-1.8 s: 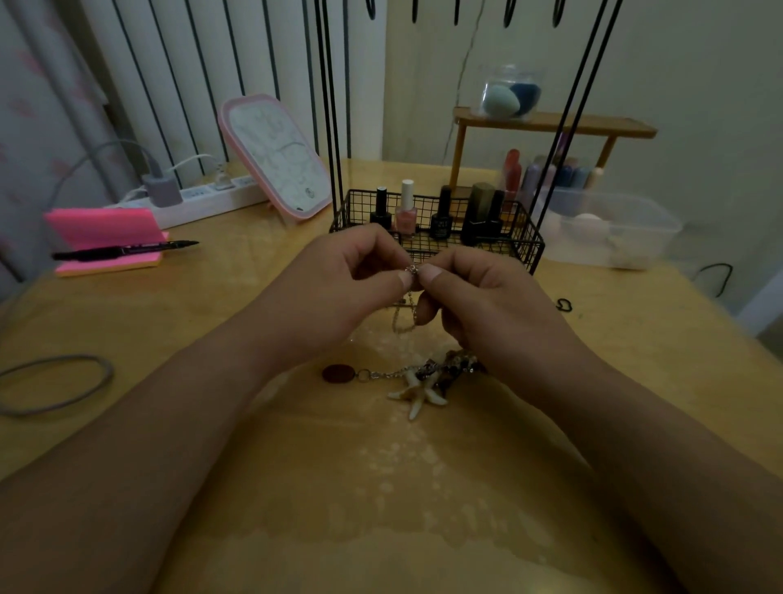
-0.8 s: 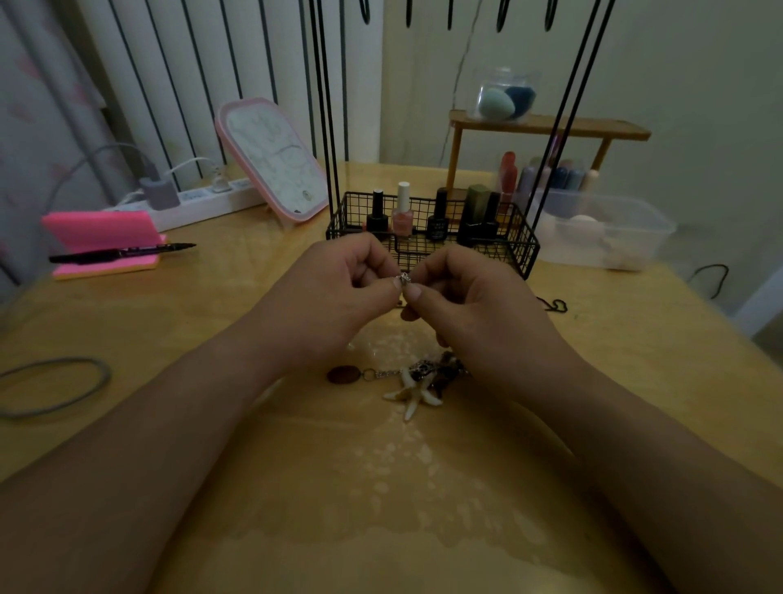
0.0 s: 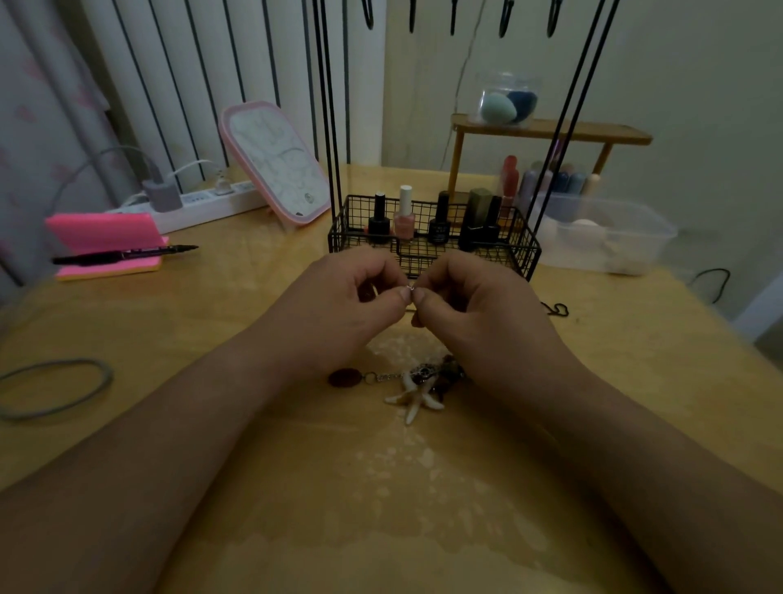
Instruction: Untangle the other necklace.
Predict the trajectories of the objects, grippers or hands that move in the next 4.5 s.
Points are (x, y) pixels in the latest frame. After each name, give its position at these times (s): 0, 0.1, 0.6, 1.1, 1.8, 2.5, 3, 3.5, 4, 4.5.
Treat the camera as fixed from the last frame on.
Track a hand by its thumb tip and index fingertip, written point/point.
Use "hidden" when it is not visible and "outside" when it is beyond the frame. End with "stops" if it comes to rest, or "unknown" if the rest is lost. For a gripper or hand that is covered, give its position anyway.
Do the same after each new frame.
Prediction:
silver chain necklace with brown oval pendant: (411, 290) (411, 297) (411, 299) (408, 290) (414, 284) (412, 294) (410, 306) stops
left hand: (409, 293)/(411, 301) (409, 299)/(410, 304) (405, 283)/(408, 295) (403, 283)/(409, 290) (397, 275)/(411, 277) (412, 296)/(410, 301) (407, 309)/(400, 310) (412, 306)/(404, 311) (407, 299)/(406, 313) (406, 296)/(404, 303)
right hand: (413, 294)/(414, 298) (413, 300)/(414, 303) (415, 297)/(414, 295) (424, 278)/(417, 288) (425, 283)/(425, 290) (416, 296)/(418, 299) (413, 302)/(413, 302) (417, 306)/(412, 304) (417, 299)/(414, 304) (414, 305)/(415, 301)

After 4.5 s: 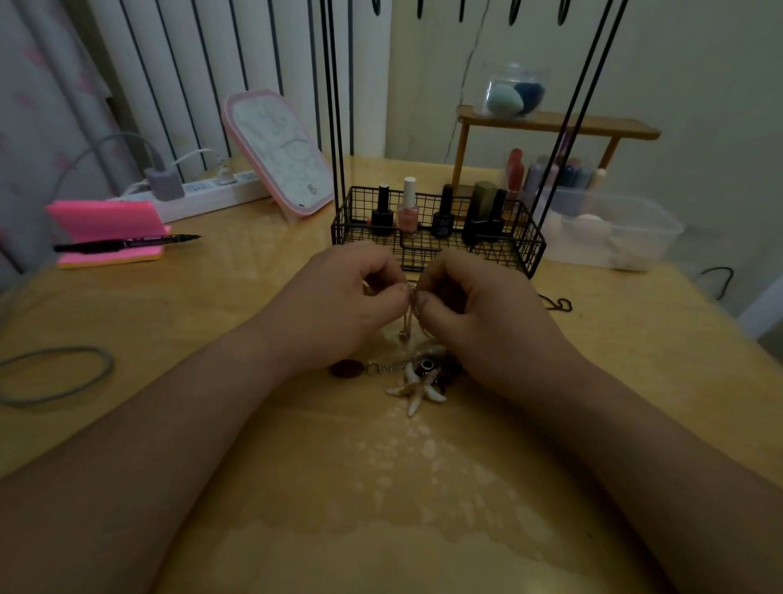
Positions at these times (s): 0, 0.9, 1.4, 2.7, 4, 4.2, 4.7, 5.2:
silver chain necklace with brown oval pendant: (410, 300) (418, 285) (410, 279) stops
left hand: (409, 287)/(406, 294) (404, 278)/(400, 275) (399, 288)/(400, 275) (409, 273)/(406, 285) (411, 276)/(409, 280) (403, 273)/(404, 277) (413, 280)/(410, 283) (412, 282)/(405, 279)
right hand: (417, 297)/(418, 292) (437, 296)/(430, 282) (422, 279)/(416, 285) (412, 283)/(415, 284) (419, 277)/(422, 274) (415, 278)/(418, 270) (413, 282)/(415, 275) (416, 283)/(417, 282)

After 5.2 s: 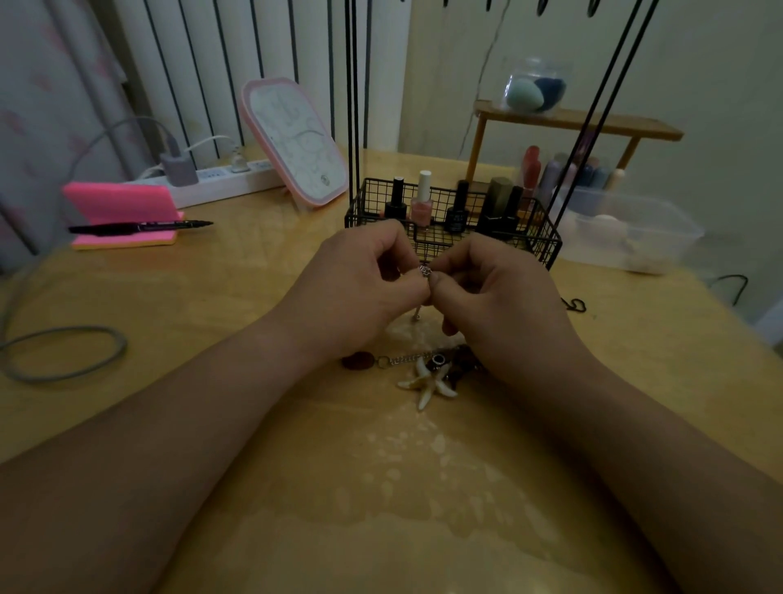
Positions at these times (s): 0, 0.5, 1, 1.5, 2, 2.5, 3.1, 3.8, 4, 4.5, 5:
left hand: (426, 276)/(419, 273) (426, 282)/(417, 276) (415, 276)/(426, 261) (397, 267)/(416, 283) (428, 276)/(424, 284) (426, 281)/(419, 285) (423, 277)/(417, 280) (411, 270)/(416, 276) (411, 271)/(412, 280) (427, 269)/(426, 281) (418, 272)/(418, 289)
right hand: (430, 277)/(432, 276) (434, 278)/(434, 285) (436, 275)/(431, 284) (451, 270)/(436, 271) (439, 275)/(434, 277) (437, 278)/(432, 278) (425, 284)/(423, 277) (423, 280)/(421, 281) (429, 276)/(428, 280) (442, 268)/(439, 278) (428, 284)/(428, 287)

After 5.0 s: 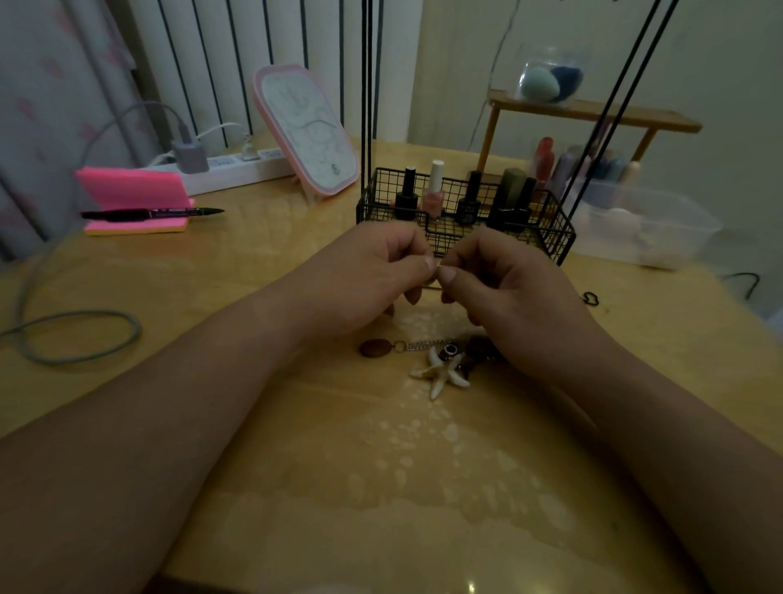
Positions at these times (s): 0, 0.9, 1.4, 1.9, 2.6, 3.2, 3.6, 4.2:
silver chain necklace with brown oval pendant: (438, 267) (439, 266) (447, 255) (447, 262) (442, 256) (447, 261) (458, 270) (457, 269)
left hand: (432, 261)/(432, 278) (444, 269)/(432, 268) (427, 256)/(434, 262) (428, 257)/(430, 270) (438, 270)/(444, 277) (420, 254)/(420, 256) (429, 270)/(427, 274) (428, 243)/(432, 247)
right hand: (442, 273)/(442, 277) (441, 273)/(440, 278) (461, 249)/(461, 260) (467, 241)/(466, 251) (460, 249)/(451, 260) (470, 265)/(469, 262) (505, 201)/(458, 233) (499, 198)/(455, 220)

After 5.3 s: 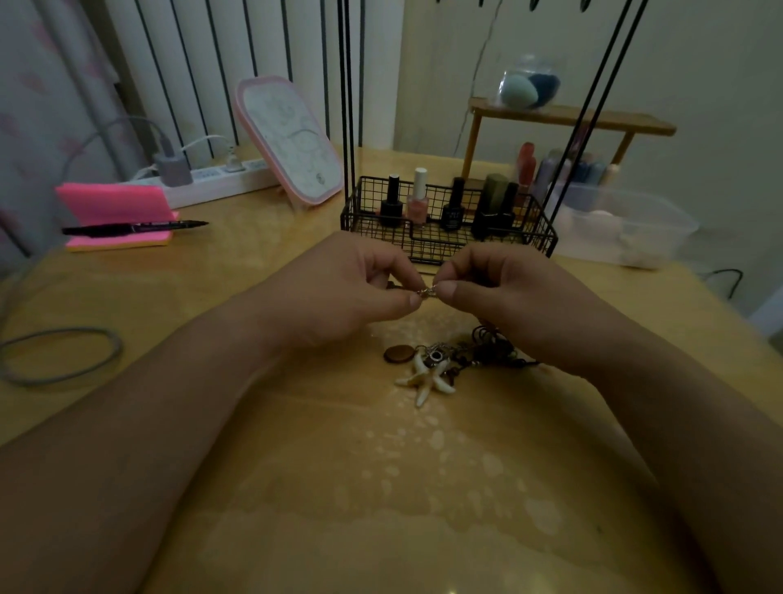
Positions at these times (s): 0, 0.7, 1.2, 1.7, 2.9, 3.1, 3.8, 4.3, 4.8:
silver chain necklace with brown oval pendant: (428, 291) (431, 275) (429, 274) (431, 269) (419, 286) (420, 285) (432, 277) (429, 289) (424, 279)
left hand: (422, 299)/(425, 292) (423, 288)/(422, 272) (423, 284)/(428, 276) (430, 284)/(425, 275) (418, 293)/(405, 288) (416, 291)/(421, 266) (428, 283)/(423, 284) (423, 275)/(420, 287) (412, 272)/(414, 274)
right hand: (439, 286)/(433, 288) (444, 273)/(440, 282) (437, 273)/(437, 284) (438, 264)/(437, 277) (419, 290)/(422, 302) (419, 288)/(426, 298) (431, 275)/(435, 293) (442, 270)/(432, 287) (436, 279)/(432, 289)

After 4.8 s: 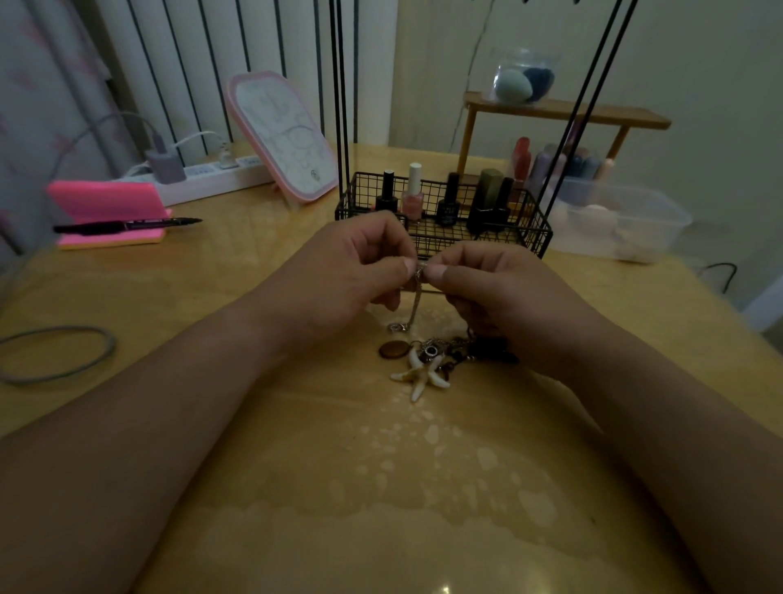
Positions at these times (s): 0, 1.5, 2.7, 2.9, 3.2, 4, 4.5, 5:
right hand: (431, 274)/(427, 285) (439, 276)/(443, 296) (437, 280)/(438, 298) (435, 276)/(437, 297) (431, 278)/(430, 298) (438, 269)/(431, 278) (445, 260)/(438, 283) (423, 272)/(419, 277)

